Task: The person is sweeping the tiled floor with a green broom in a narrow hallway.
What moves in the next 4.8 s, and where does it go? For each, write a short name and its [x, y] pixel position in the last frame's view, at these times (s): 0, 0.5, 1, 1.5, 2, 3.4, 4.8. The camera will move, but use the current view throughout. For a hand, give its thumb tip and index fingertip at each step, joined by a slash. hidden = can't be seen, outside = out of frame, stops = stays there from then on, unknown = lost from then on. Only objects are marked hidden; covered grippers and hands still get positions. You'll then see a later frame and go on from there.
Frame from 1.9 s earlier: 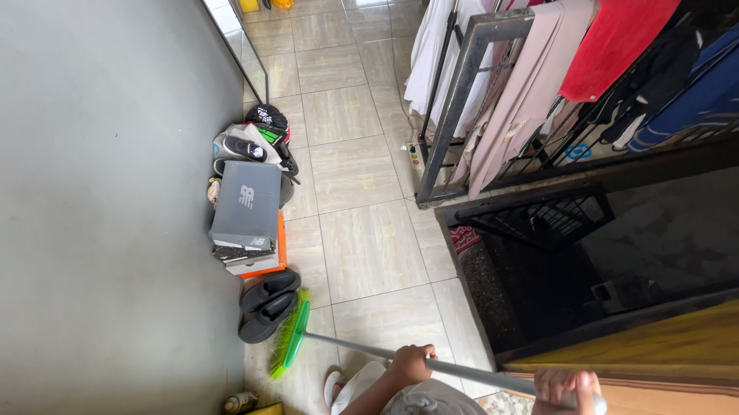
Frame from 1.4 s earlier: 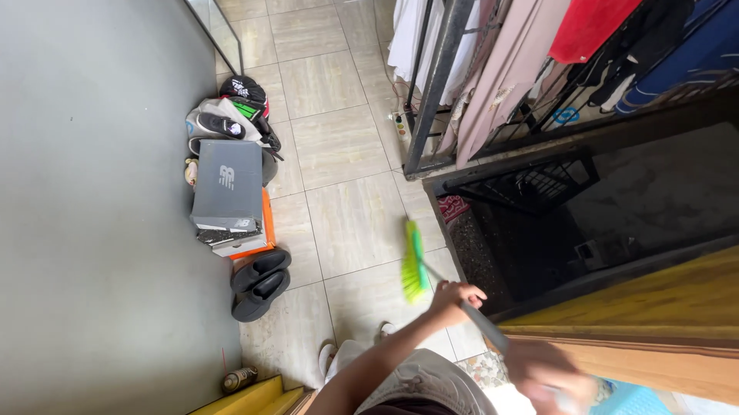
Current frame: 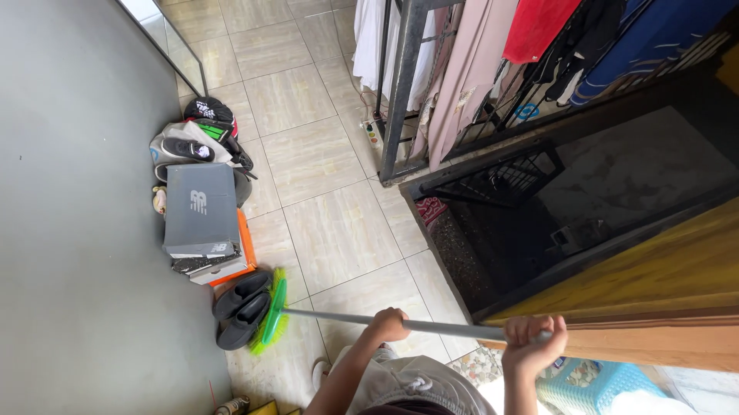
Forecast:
green broom with gray handle: [360, 319] [377, 338] [430, 302] [423, 302] [396, 324] [426, 283] [373, 322]
left hand: [407, 327]/[406, 326] [440, 361]/[436, 355] [483, 313]/[490, 301] [500, 319]/[483, 327] [471, 331]/[456, 340] [469, 302]/[468, 302] [429, 327]/[440, 330]
right hand: [558, 315]/[536, 337] [605, 360]/[580, 376] [587, 373]/[578, 366] [627, 392]/outside [633, 321]/[610, 355] [492, 382]/[530, 403] [566, 380]/[577, 394]

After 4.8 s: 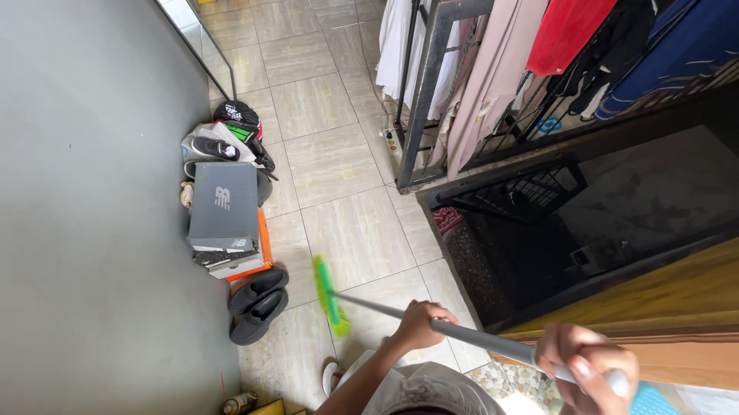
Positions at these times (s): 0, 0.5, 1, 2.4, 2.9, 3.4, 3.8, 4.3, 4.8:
green broom with gray handle: [390, 311] [426, 304] [389, 343] [432, 304] [444, 301] [360, 323] [335, 330] [319, 331] [308, 328]
left hand: [445, 326]/[455, 329] [467, 327]/[469, 324] [458, 354]/[455, 360] [473, 327]/[468, 328] [512, 321]/[499, 326] [422, 333]/[423, 334] [401, 334]/[396, 338] [381, 331]/[372, 335] [371, 323]/[361, 329]
right hand: [579, 367]/[590, 383] [453, 397]/[488, 401] [606, 359]/[591, 408] outside [674, 391]/[651, 414] [540, 322]/[530, 357] [504, 329]/[493, 363] [453, 395]/[460, 390] [419, 365]/[432, 369]

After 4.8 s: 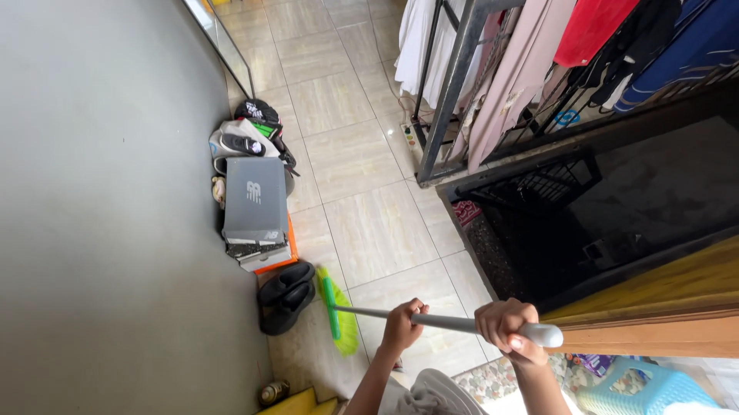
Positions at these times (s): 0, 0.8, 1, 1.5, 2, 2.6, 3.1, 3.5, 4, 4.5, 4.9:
green broom with gray handle: [376, 312] [392, 318] [390, 313] [391, 320] [379, 333] [388, 329] [394, 334] [378, 343] [378, 369] [387, 383] [380, 368]
left hand: [429, 307]/[419, 314] [446, 311]/[437, 314] [448, 306]/[440, 310] [449, 318]/[442, 321] [436, 330]/[428, 335] [441, 330]/[435, 333] [448, 333]/[441, 337] [439, 329]/[427, 338] [440, 339]/[432, 345] [450, 353]/[443, 358] [442, 344]/[435, 347]
right hand: [513, 340]/[520, 345] [541, 324]/[542, 339] [546, 300]/[543, 323] [560, 288]/[556, 312] [546, 304]/[543, 326] [563, 315]/[559, 334] [570, 333]/[566, 350] [550, 324]/[546, 350] [625, 360]/[540, 360] [569, 390]/[535, 404] [551, 377]/[522, 389]

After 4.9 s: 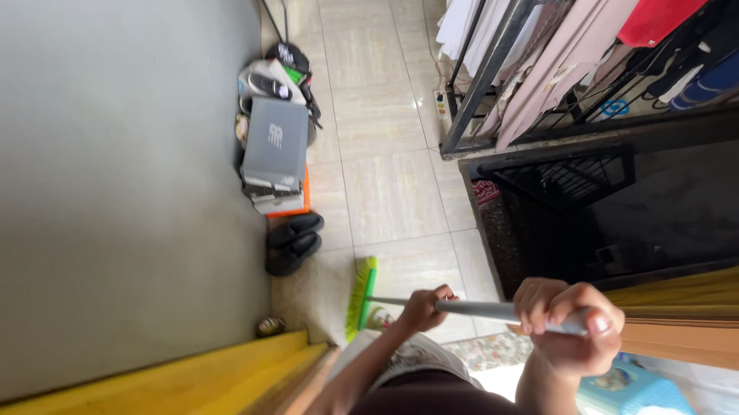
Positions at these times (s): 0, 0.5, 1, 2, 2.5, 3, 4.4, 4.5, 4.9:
green broom with gray handle: [398, 301] [437, 302] [454, 272] [483, 261] [556, 247] [595, 223] [471, 271] [479, 285] [550, 285]
left hand: [454, 298]/[447, 300] [498, 330]/[506, 327] [505, 291]/[508, 292] [503, 271]/[508, 267] [575, 270]/[586, 267] [607, 256]/[611, 254] [498, 277]/[491, 280] [504, 286]/[498, 289] [597, 294]/[588, 281]
right hand: [592, 319]/[554, 329] outside/[736, 350] [714, 286]/[701, 304] [684, 225]/[670, 244] outside outside [689, 281]/[655, 296] [694, 288]/[667, 304] outside

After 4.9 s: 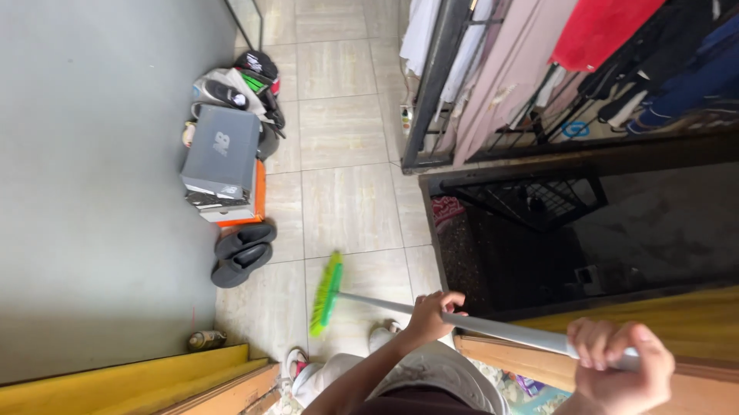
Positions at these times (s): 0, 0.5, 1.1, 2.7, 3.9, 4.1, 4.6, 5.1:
green broom with gray handle: [400, 307] [443, 274] [396, 296] [414, 294] [393, 315] [391, 294] [410, 307] [417, 313]
left hand: [468, 317]/[462, 303] [471, 293]/[475, 281] [445, 315]/[450, 310] [446, 324]/[445, 321] [439, 345]/[437, 335] [423, 324]/[425, 314] [459, 338]/[459, 330] [475, 341]/[472, 336]
right hand: [649, 339]/[619, 370] [456, 366]/[482, 376] [605, 326]/[579, 357] unknown

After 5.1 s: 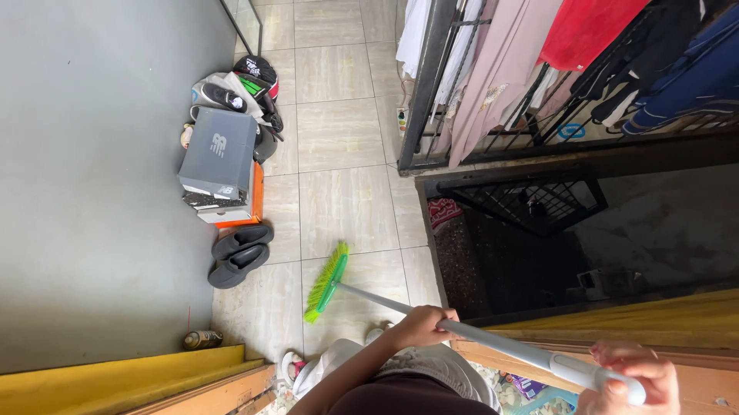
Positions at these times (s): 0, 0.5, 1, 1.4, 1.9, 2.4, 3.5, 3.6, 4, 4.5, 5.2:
green broom with gray handle: [398, 307] [390, 308] [372, 297] [366, 294] [349, 281] [325, 274] [245, 278] [243, 276] [236, 285] [238, 298] [262, 306]
left hand: [457, 336]/[455, 331] [449, 341]/[443, 334] [432, 326]/[418, 320] [419, 323]/[410, 318] [410, 304]/[393, 305] [385, 295]/[368, 297] [322, 295]/[313, 297] [316, 295]/[309, 296] [309, 303]/[296, 306] [307, 314]/[295, 315] [341, 325]/[344, 322]
right hand: [618, 372]/[623, 375] [576, 396]/[583, 379] [592, 406]/[559, 363] [593, 395]/[527, 388] [552, 391]/[487, 370] [529, 380]/[463, 351] [361, 317]/[357, 318] [366, 304]/[360, 305] [364, 333]/[362, 332] [362, 358]/[359, 351] outside

